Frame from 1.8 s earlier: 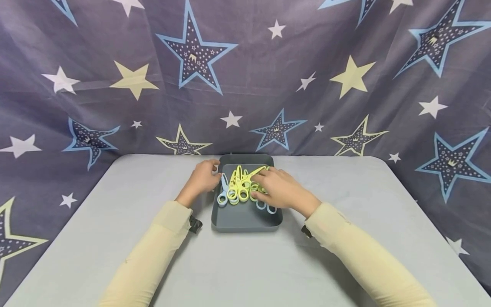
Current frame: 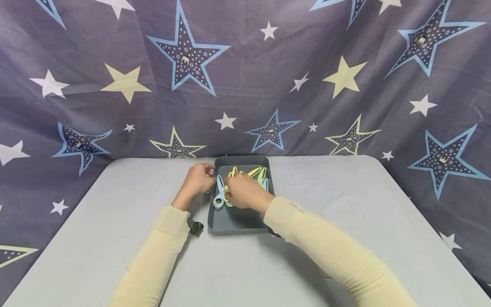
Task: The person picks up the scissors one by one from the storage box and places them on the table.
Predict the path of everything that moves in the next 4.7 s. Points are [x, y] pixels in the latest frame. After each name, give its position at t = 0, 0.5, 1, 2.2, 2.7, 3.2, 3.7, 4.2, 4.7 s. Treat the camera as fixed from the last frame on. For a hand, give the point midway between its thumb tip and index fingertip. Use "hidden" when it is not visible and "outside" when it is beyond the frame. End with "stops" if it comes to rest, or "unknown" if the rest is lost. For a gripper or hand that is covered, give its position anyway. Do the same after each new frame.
yellow plastic scissors: [233, 178] [232, 180] [231, 181] [232, 181] [243, 170] [257, 167] [283, 167] [289, 171] [289, 174]
right hand: [222, 191] [222, 196] [226, 195] [225, 197] [238, 184] [252, 182] [275, 180] [280, 181] [281, 183]

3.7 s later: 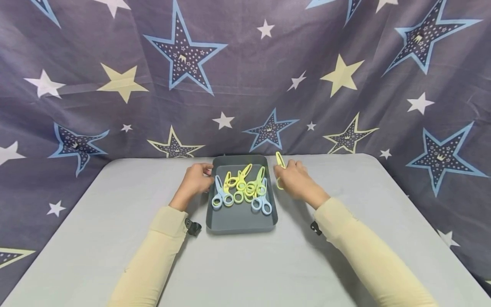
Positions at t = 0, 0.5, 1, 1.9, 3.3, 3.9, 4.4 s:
green plastic scissors: [258, 182] [258, 182] [258, 182] [258, 182] [258, 182] [258, 182] [246, 183]
right hand: [273, 179] [279, 180] [279, 182] [274, 182] [257, 173] [245, 180] [245, 186]

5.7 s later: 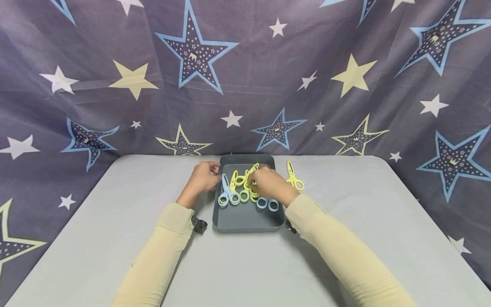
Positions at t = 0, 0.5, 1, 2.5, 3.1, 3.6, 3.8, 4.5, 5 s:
green plastic scissors: [253, 181] [251, 178] [251, 177] [265, 169] [283, 167] [299, 166] [303, 168] [308, 175] [308, 175]
right hand: [245, 186] [249, 187] [246, 188] [257, 179] [274, 176] [289, 174] [294, 175] [300, 180] [301, 181]

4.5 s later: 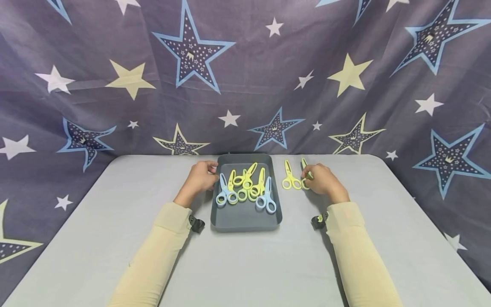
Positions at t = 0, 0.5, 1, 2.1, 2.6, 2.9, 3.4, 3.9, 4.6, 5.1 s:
blue plastic scissors: [267, 197] [267, 197] [267, 197] [267, 197] [267, 197] [265, 199] [261, 199] [252, 193] stops
right hand: [298, 180] [298, 181] [298, 179] [269, 180] [254, 193] [254, 197] [249, 199] [242, 201] stops

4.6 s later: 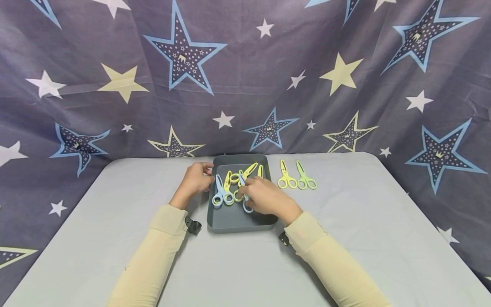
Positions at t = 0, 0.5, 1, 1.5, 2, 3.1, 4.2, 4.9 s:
blue plastic scissors: [245, 193] [248, 194] [247, 194] [246, 195] [246, 192] [266, 171] [313, 165] [323, 170]
right hand: [237, 200] [241, 200] [243, 203] [242, 204] [242, 202] [260, 182] [304, 171] [315, 177]

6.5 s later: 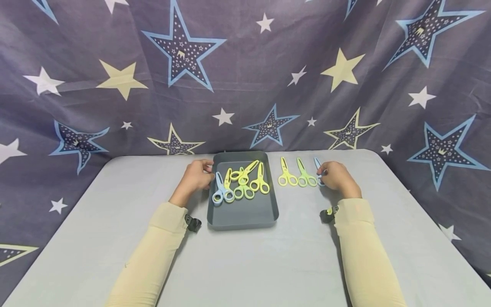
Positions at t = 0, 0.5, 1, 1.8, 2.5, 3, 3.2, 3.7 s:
right hand: [314, 177] [308, 171] [285, 168] [249, 176] [233, 172] stops

